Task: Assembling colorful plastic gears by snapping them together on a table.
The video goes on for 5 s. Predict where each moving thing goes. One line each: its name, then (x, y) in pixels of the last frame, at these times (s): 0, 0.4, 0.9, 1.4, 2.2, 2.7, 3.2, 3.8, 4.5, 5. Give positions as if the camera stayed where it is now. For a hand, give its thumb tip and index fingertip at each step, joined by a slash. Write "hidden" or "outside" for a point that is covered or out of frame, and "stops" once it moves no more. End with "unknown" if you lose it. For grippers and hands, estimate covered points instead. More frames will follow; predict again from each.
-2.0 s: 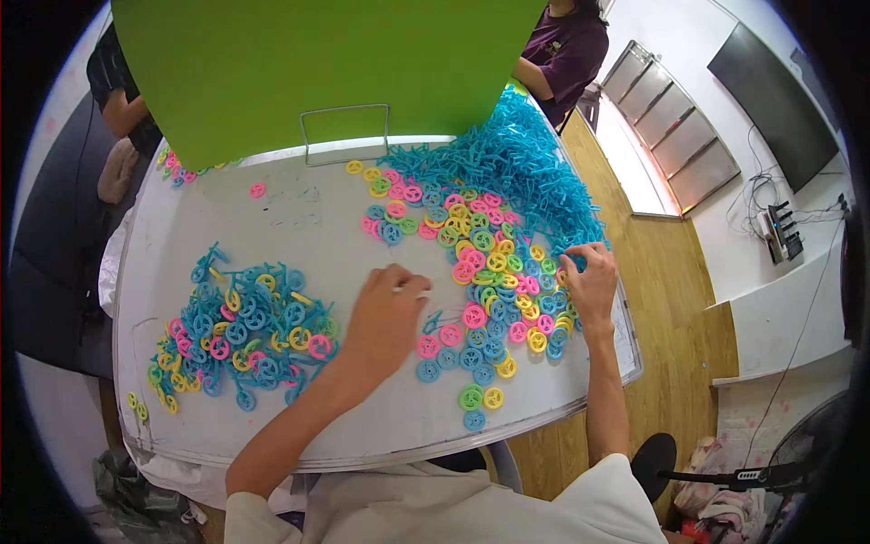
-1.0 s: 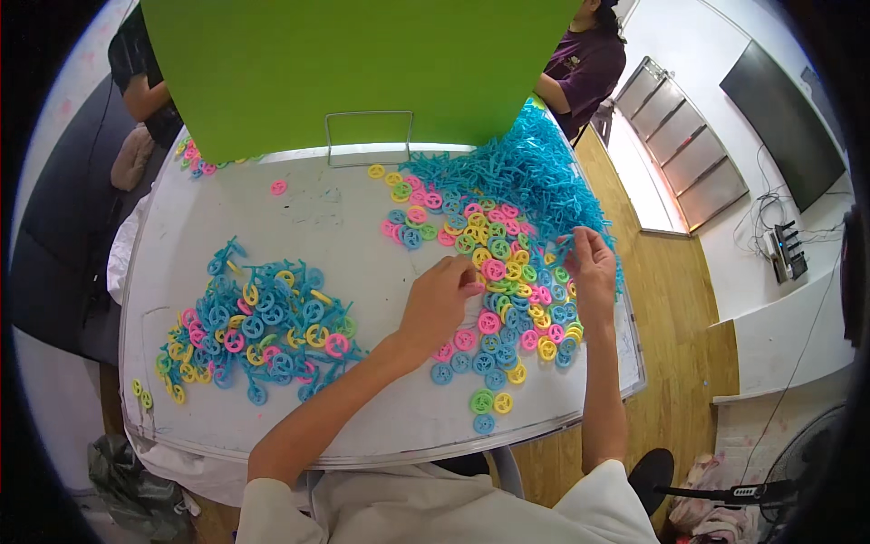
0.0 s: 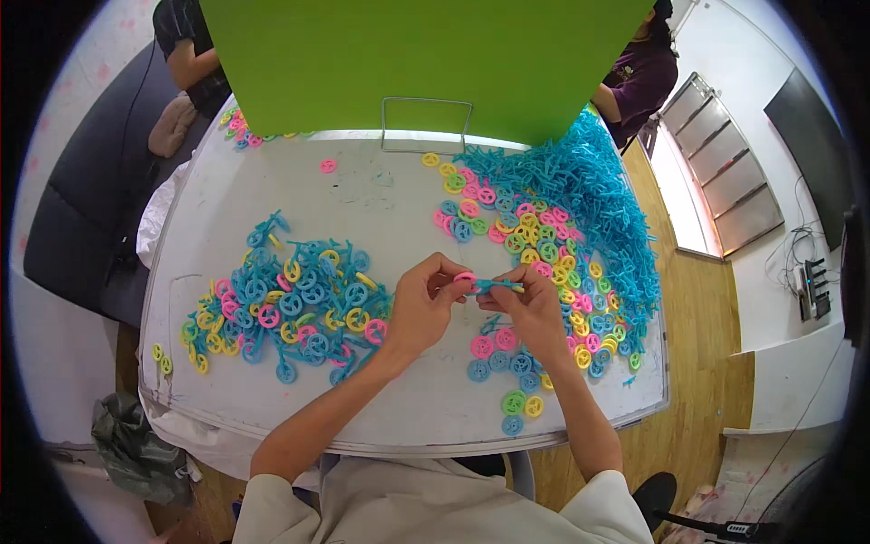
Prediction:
teal plastic forked frame: (495, 286) (494, 280) (496, 280) (497, 280) (511, 270) (518, 272) (499, 281) (482, 291) (483, 297) (476, 301)
pink plastic wheel: (465, 280) (469, 279) (473, 285) (480, 284) (500, 294) (543, 270) hidden hidden (482, 328) (472, 330)
pink plastic wheel: (443, 220) (443, 220) (443, 220) (443, 220) (443, 220) (449, 223) (469, 281) stops
left hand: (464, 281)/(466, 276) (463, 279)/(470, 271) (456, 288)/(468, 272) (459, 295)/(477, 273) (497, 301)/(501, 283) (443, 225)/(439, 212) (470, 273)/(462, 271) (465, 278)/(460, 272) stops
right hand: (493, 289)/(491, 283) (496, 281)/(494, 277) (496, 282)/(498, 284) (501, 278)/(499, 283) (517, 271)/(512, 255) (512, 272)/(506, 262) (487, 286)/(482, 274) (481, 291)/(479, 278) (481, 292)/(482, 289) (475, 289)/(479, 293)

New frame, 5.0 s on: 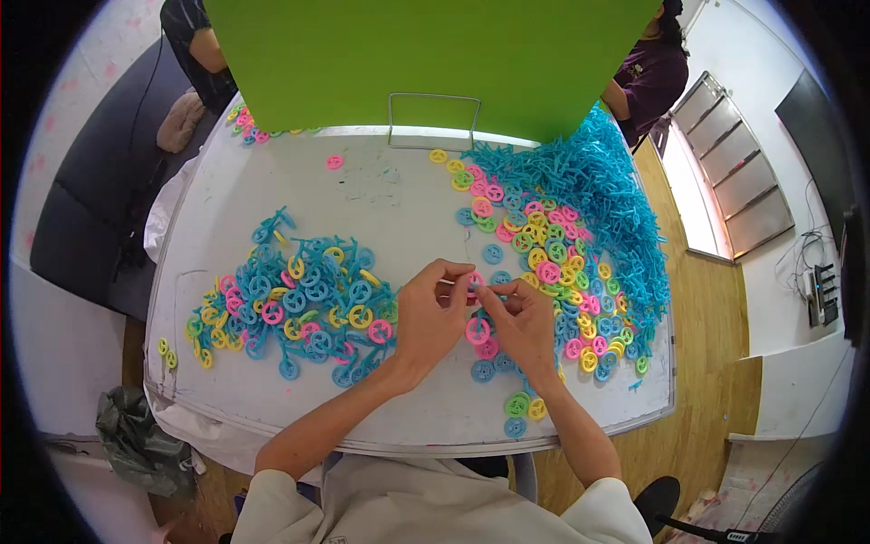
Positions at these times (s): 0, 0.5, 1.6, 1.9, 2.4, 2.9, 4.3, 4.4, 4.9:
teal plastic forked frame: hidden hidden (638, 263) (540, 273) (498, 287) (496, 294) (492, 302) (494, 299) (487, 294)
left hand: (465, 280)/(469, 272) (465, 279)/(470, 275) (464, 306)/(471, 288) (485, 295)/(482, 287) (472, 283)/(465, 281) (470, 289)/(462, 286) (465, 294)/(456, 294) (469, 293)/(458, 292) (463, 281)/(472, 269)
right hand: (481, 289)/(485, 293) (481, 300)/(484, 287) (643, 253)/(644, 251) (535, 269)/(537, 262) (490, 291)/(490, 283) (482, 297)/(487, 289) (477, 310)/(480, 304) (479, 307)/(480, 300) (484, 301)/(486, 289)

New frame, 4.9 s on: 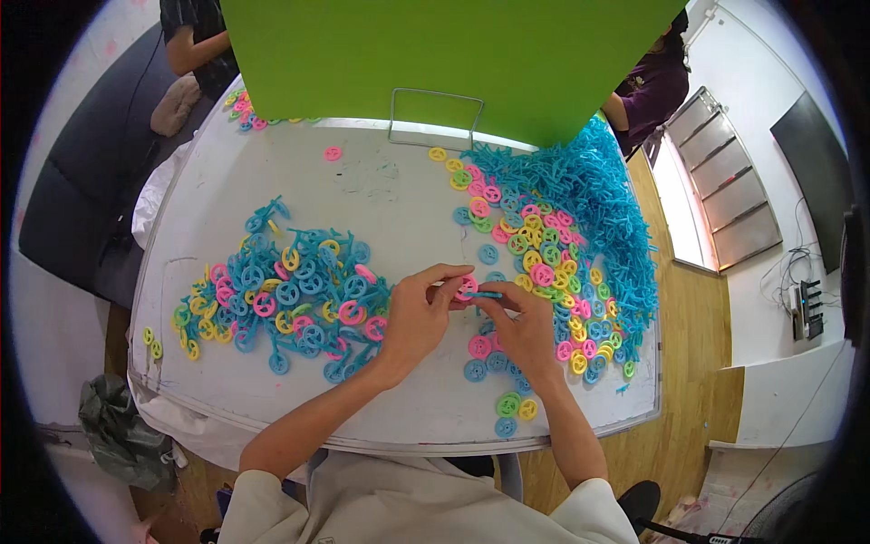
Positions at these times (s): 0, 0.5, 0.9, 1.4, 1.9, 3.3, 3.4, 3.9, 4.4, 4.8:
teal plastic forked frame: (484, 294) (488, 294) (481, 299) (473, 305) (472, 296) (485, 302) (487, 300) (501, 294) (499, 295) (466, 287)
pink plastic wheel: (465, 288) (467, 288) (467, 291) (464, 286) (461, 287) hidden hidden (497, 322) (485, 318) (474, 315)
pink plastic wheel: (478, 347) (478, 347) (478, 347) (478, 347) (478, 347) (459, 290) (462, 293) (478, 292) (469, 293) (437, 286)
left hand: (461, 280)/(469, 269) (459, 280)/(470, 270) (459, 282)/(468, 275) (457, 280)/(462, 273) (453, 272)/(465, 268) (460, 285)/(456, 282) (459, 288)/(456, 285) (455, 290)/(471, 283) (456, 288)/(467, 282) (431, 289)/(439, 277)
right hand: (480, 301)/(483, 289) (482, 296)/(484, 290) (479, 293)/(480, 297) (476, 289)/(476, 296) (479, 298)/(477, 288) (484, 311)/(489, 304) (483, 310)/(489, 304) (492, 292)/(485, 298) (487, 300)/(495, 299) (516, 298)/(516, 283)

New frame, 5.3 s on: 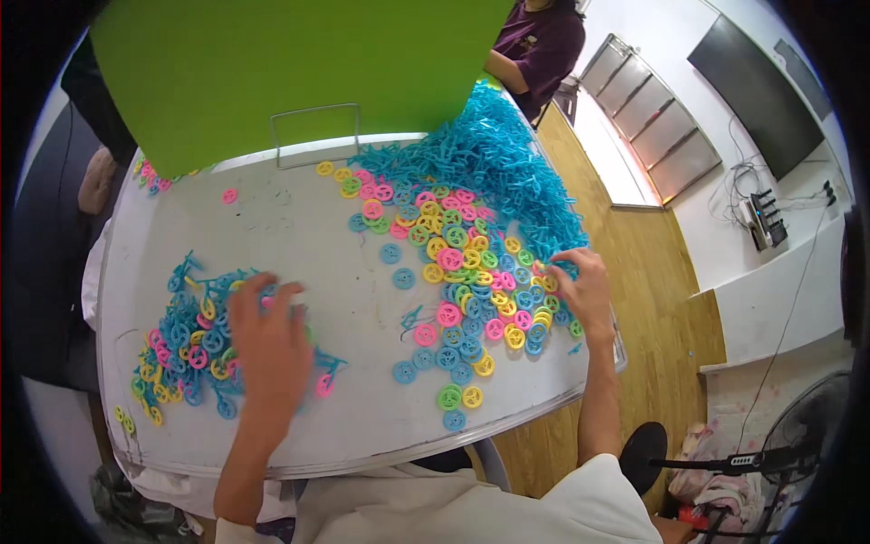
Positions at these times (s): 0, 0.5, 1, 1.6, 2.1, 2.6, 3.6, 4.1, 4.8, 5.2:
teal plastic forked frame: hidden (532, 257) (536, 245) (385, 282) (400, 283) (395, 292) (395, 292) (390, 304) (378, 314) (383, 296)
blue plastic wheel: (402, 277) (401, 290) (370, 301) (359, 291) (370, 292) (362, 299) (372, 294) (374, 291) (364, 289) (365, 290)
left hand: (299, 311)/(300, 295) (399, 296)/(397, 284) (379, 309)/(383, 287) (368, 294)/(364, 283) (372, 301)/(376, 283) (363, 304)/(371, 290) (358, 293)/(367, 277) (362, 292)/(371, 276) (354, 291)/(358, 276) (347, 288)/(354, 273)
right hand: (556, 269)/(561, 258) (531, 271)/(540, 249) (530, 248)/(532, 241) (384, 293)/(388, 277) (394, 296)/(395, 287) (385, 305)/(388, 297) (391, 298)/(389, 281) (388, 299)/(392, 295) (381, 294)/(386, 296) (380, 305)/(383, 286)

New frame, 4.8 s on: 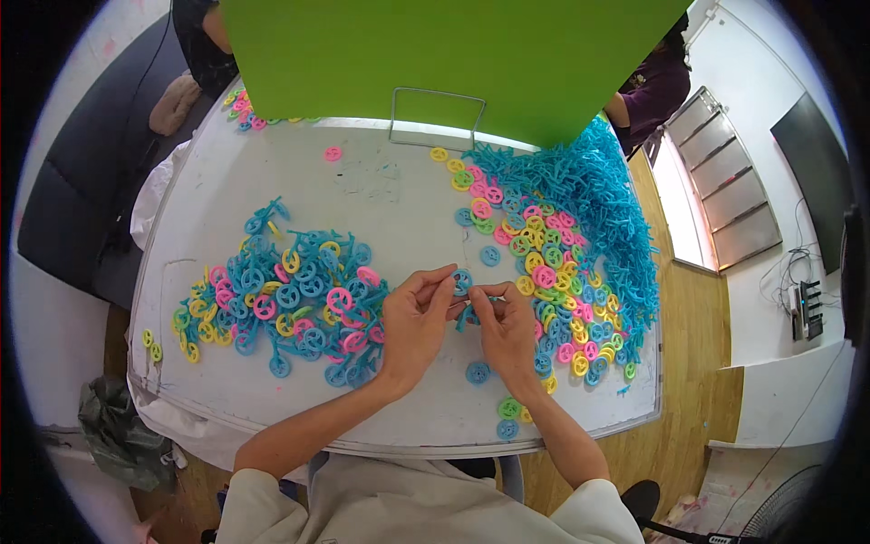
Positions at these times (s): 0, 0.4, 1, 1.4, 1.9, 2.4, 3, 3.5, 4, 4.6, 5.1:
teal plastic forked frame: (466, 310) (478, 294) (543, 267) (505, 283) (484, 296) (496, 285) (499, 293) (501, 289) (422, 263) hidden hidden
blue plastic wheel: (459, 283) (462, 285) hidden hidden hidden hidden (500, 318) (468, 303) (426, 282) hidden hidden
blue plastic wheel: (489, 256) (489, 256) (494, 259) (470, 278) (457, 286) (476, 288) (480, 296) (477, 287) (398, 256) hidden hidden
left hand: (452, 283)/(456, 269) (446, 278)/(455, 265) (492, 249)/(489, 236) (465, 273)/(466, 270) (453, 281)/(454, 281) (460, 287)/(472, 278) (456, 296)/(481, 275) (465, 294)/(481, 275) (399, 261)/(419, 256) (426, 242)/(441, 226) (476, 244)/(475, 222)
right hand: (474, 292)/(476, 294) (472, 303)/(479, 285) (531, 279)/(542, 266) (513, 291)/(521, 278) (490, 305)/(491, 297) (492, 293)/(496, 294) (494, 290)/(487, 297) (490, 298)/(499, 294) (598, 279)/(598, 271) (621, 276)/(632, 271) (628, 272)/(635, 276)

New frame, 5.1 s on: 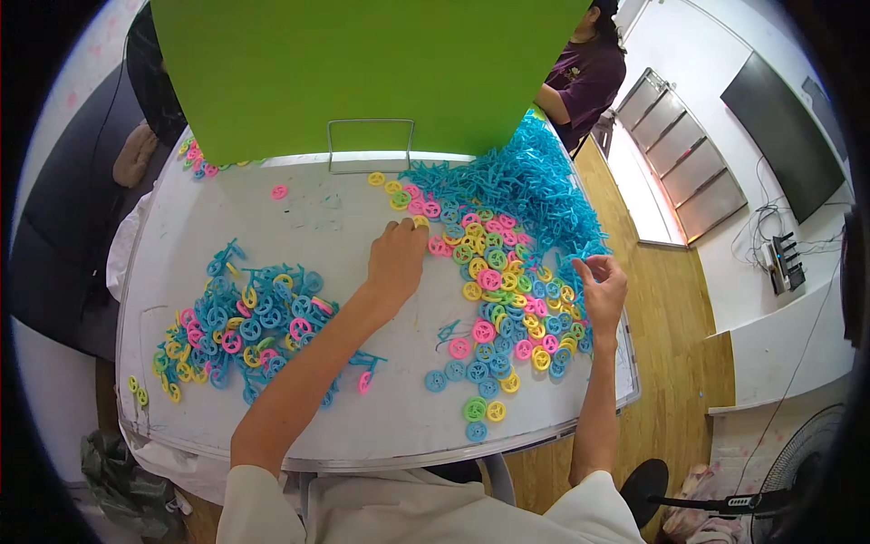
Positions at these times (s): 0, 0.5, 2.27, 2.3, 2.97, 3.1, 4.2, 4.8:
teal plastic forked frame: hidden (556, 278) (440, 306) (439, 307) (442, 330) (426, 322) (433, 312) (430, 319)
left hand: (422, 259)/(419, 239) (438, 256)/(438, 247) (421, 308)/(423, 304) (420, 308)/(423, 305) (418, 310)/(435, 306) (405, 299)/(420, 293) (402, 310)/(402, 309) (403, 303)/(411, 293)
right hand: (579, 262)/(587, 265) (558, 276)/(566, 266) (436, 324)/(436, 305) (434, 321)/(438, 299) (438, 335)/(431, 300) (429, 336)/(424, 302) (424, 319)/(427, 300) (428, 315)/(430, 306)

